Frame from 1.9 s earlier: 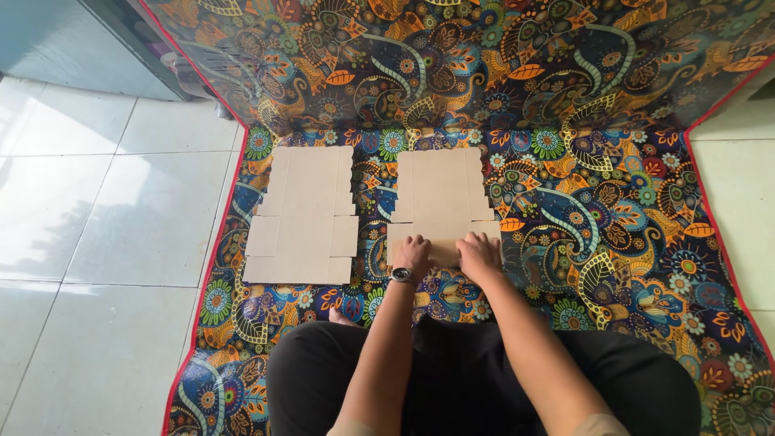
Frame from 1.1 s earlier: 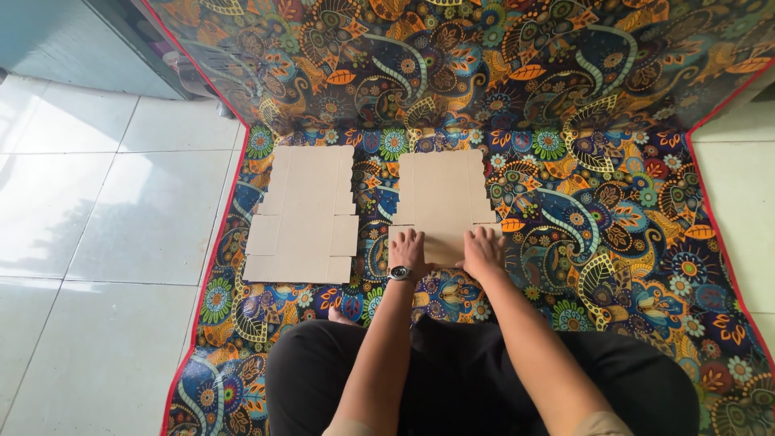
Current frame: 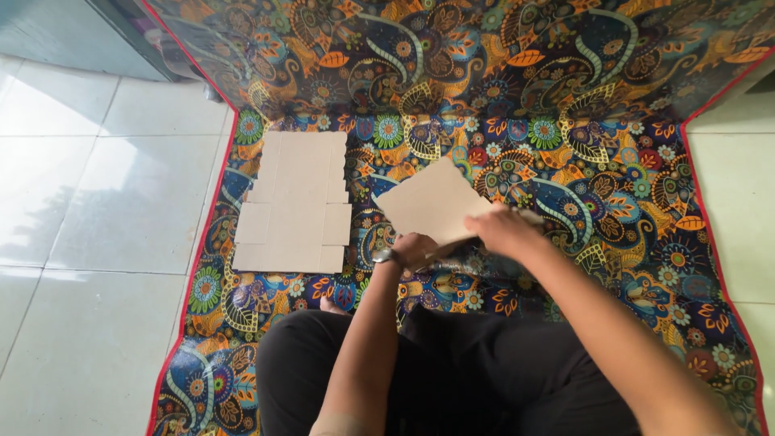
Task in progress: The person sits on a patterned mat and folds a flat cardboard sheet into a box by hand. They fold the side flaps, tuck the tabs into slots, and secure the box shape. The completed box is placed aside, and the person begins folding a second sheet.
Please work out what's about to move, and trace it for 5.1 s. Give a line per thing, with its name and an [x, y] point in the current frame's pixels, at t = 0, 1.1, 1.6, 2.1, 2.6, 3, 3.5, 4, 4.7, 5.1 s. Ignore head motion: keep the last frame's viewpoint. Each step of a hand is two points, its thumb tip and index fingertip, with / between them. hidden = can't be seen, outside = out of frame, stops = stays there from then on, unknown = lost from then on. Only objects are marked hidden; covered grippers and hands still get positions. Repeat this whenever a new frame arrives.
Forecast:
brown die-cut cardboard box sheet: [448, 218] [440, 217] [440, 231] [437, 232] [437, 233] [438, 232] [431, 231] [431, 233] [433, 234] [429, 224]
left hand: [431, 258]/[438, 247] [438, 265]/[445, 236] [412, 241]/[421, 220] [413, 237]/[408, 222] [433, 261]/[423, 238] [433, 259]/[421, 234] [436, 260]/[451, 239] [438, 263]/[450, 240] [429, 238]/[404, 221] [425, 223]/[419, 238]
right hand: [484, 225]/[474, 230] [461, 239]/[466, 215] [456, 236]/[463, 216] [449, 246]/[458, 220] [463, 243]/[472, 239] [471, 249]/[474, 241] [472, 233]/[474, 208] [479, 243]/[467, 227] [464, 264]/[461, 253] [447, 264]/[456, 234]

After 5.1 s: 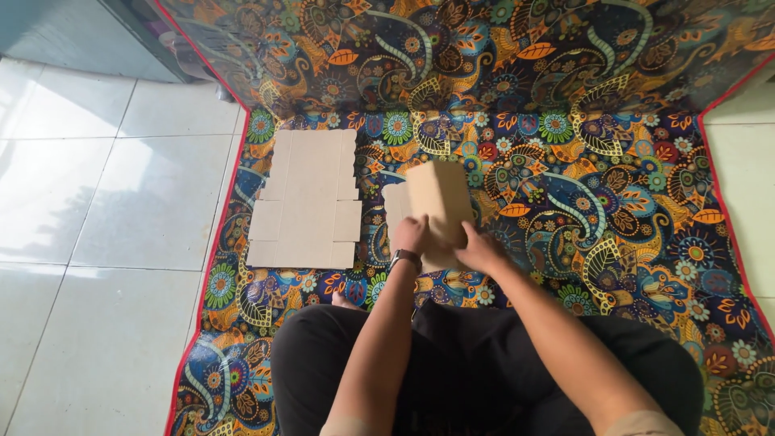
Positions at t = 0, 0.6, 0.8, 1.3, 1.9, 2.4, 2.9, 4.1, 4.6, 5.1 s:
brown die-cut cardboard box sheet: [434, 216] [458, 205] [465, 202] [474, 210] [477, 216] [478, 216] [477, 220] [486, 228] stops
left hand: [430, 215]/[424, 230] [417, 235]/[372, 227] [417, 239]/[383, 231] [402, 227]/[400, 217] [412, 227]/[413, 212] [412, 228]/[414, 204] [426, 220]/[401, 216] [458, 227]/[454, 209] [469, 238]/[455, 214] [482, 254]/[458, 205]
right hand: [451, 255]/[460, 226] [531, 197]/[535, 175] [457, 231]/[449, 210] [460, 255]/[455, 246] [460, 258]/[453, 245] [468, 258]/[452, 245] [476, 247]/[466, 227] [509, 223]/[500, 212] [490, 228]/[504, 224] [481, 223]/[487, 218]

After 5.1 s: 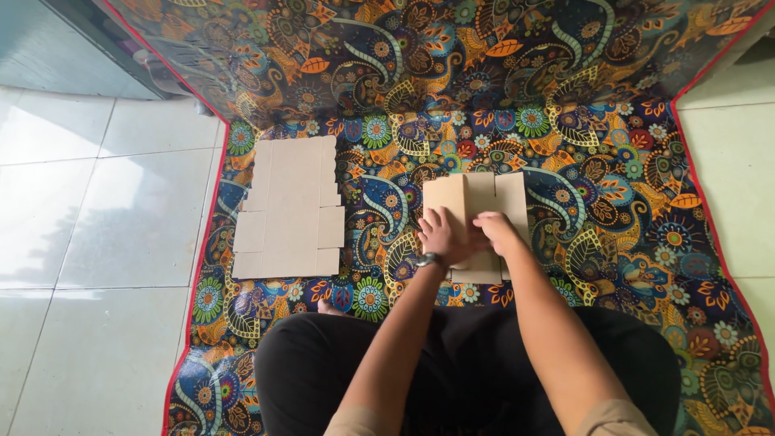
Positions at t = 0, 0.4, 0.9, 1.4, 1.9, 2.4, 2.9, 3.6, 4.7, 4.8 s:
brown die-cut cardboard box sheet: [472, 223] [440, 212] [426, 206] [420, 207] [416, 223] [415, 222] [412, 216] [411, 216] [404, 226] [405, 227]
left hand: [471, 252]/[444, 205] [379, 222]/[371, 185] [434, 271]/[432, 230] [434, 247]/[431, 243] [429, 249]/[421, 229] [441, 253]/[438, 236] [435, 249]/[442, 235] [441, 254]/[457, 238] [451, 265]/[462, 243] [452, 265]/[464, 242]
right hand: [467, 221]/[473, 215] [469, 249]/[468, 220] [458, 274]/[446, 240] [457, 247]/[455, 245] [453, 241]/[451, 226] [471, 263]/[468, 244] [472, 263]/[472, 257] [467, 248]/[468, 231] [475, 210]/[465, 219] [476, 221]/[462, 225]

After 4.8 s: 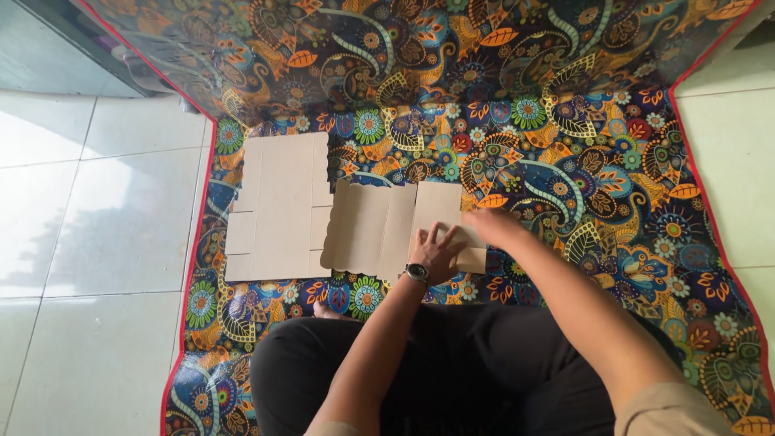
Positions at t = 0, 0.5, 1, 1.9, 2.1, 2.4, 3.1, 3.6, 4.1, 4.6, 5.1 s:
brown die-cut cardboard box sheet: [407, 229] [412, 231] [414, 235] [413, 233] [412, 228] [415, 230] [455, 232] [458, 237] [460, 236] [474, 235] [475, 235]
left hand: [457, 267]/[468, 243] [461, 269]/[471, 235] [469, 273]/[467, 239] [458, 259]/[450, 241] [458, 263]/[447, 234] [463, 264]/[452, 235] [456, 261]/[448, 236] [447, 262]/[449, 241] [444, 251]/[432, 232] [443, 254]/[433, 222] [444, 260]/[426, 222]
right hand: [480, 222]/[466, 226] [463, 202]/[458, 200] [449, 196]/[449, 194] [433, 224]/[423, 222] [426, 217]/[423, 217] [450, 236]/[448, 222] [436, 195]/[434, 184] [436, 210]/[440, 214] [447, 224]/[445, 225] [427, 202]/[420, 195] [423, 197]/[424, 200]

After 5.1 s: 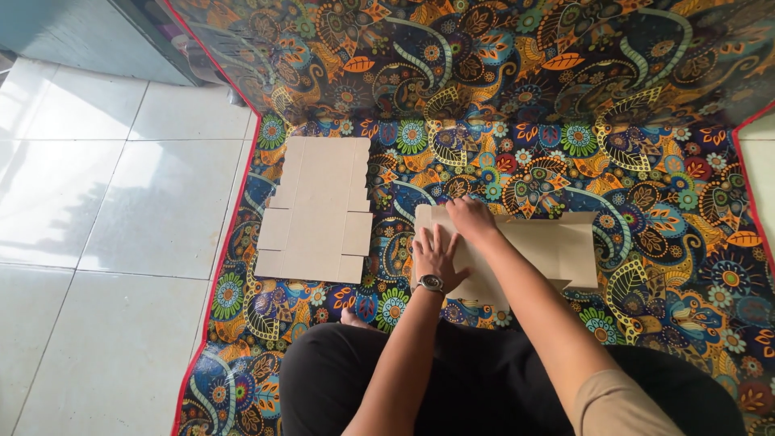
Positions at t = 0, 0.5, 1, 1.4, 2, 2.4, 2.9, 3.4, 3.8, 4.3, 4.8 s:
brown die-cut cardboard box sheet: [504, 252] [502, 247] [505, 244] [507, 241] [504, 241] [504, 242] [512, 238] [512, 238] stops
left hand: [471, 273]/[456, 233] [468, 272]/[430, 227] [474, 266]/[448, 222] [475, 287]/[467, 238] [470, 286]/[466, 236] [459, 266]/[462, 238] [448, 262]/[452, 236] [440, 267]/[451, 241] [450, 271]/[447, 241] [427, 248]/[417, 234] [423, 248]/[422, 238]
right hand: [454, 208]/[454, 212] [452, 233]/[452, 232] [477, 247]/[473, 241] [495, 313]/[488, 277] [490, 259]/[486, 253] [488, 267]/[487, 267] [464, 287]/[466, 277] [462, 268]/[463, 262] [459, 261]/[473, 244] [434, 297]/[432, 276] [426, 273]/[431, 273]

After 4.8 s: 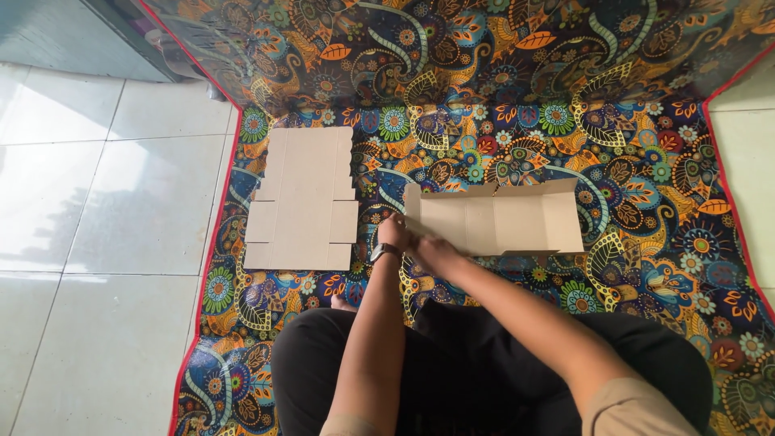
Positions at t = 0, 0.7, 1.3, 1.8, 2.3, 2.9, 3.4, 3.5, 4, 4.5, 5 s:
brown die-cut cardboard box sheet: [493, 222] [495, 224] [500, 226] [503, 228] [502, 227] [494, 222] [468, 199] [462, 195] [458, 198] [465, 190] [462, 178]
left hand: [407, 230]/[406, 221] [419, 245]/[406, 217] [412, 243]/[421, 225] [421, 248]/[423, 220] [424, 246]/[410, 220] [420, 230]/[406, 215] [405, 187]/[387, 171] [432, 199]/[408, 197] [467, 241]/[454, 256] [436, 229]/[438, 235] [455, 236]/[445, 230]
right hand: [409, 254]/[415, 253] [425, 238]/[421, 238] [425, 203]/[427, 181] [416, 193]/[417, 198] [419, 216]/[418, 219] [581, 206]/[587, 194] [531, 214]/[543, 208] [518, 214]/[535, 211] [487, 273]/[491, 260] [473, 251]/[478, 261] [465, 219]/[475, 234]

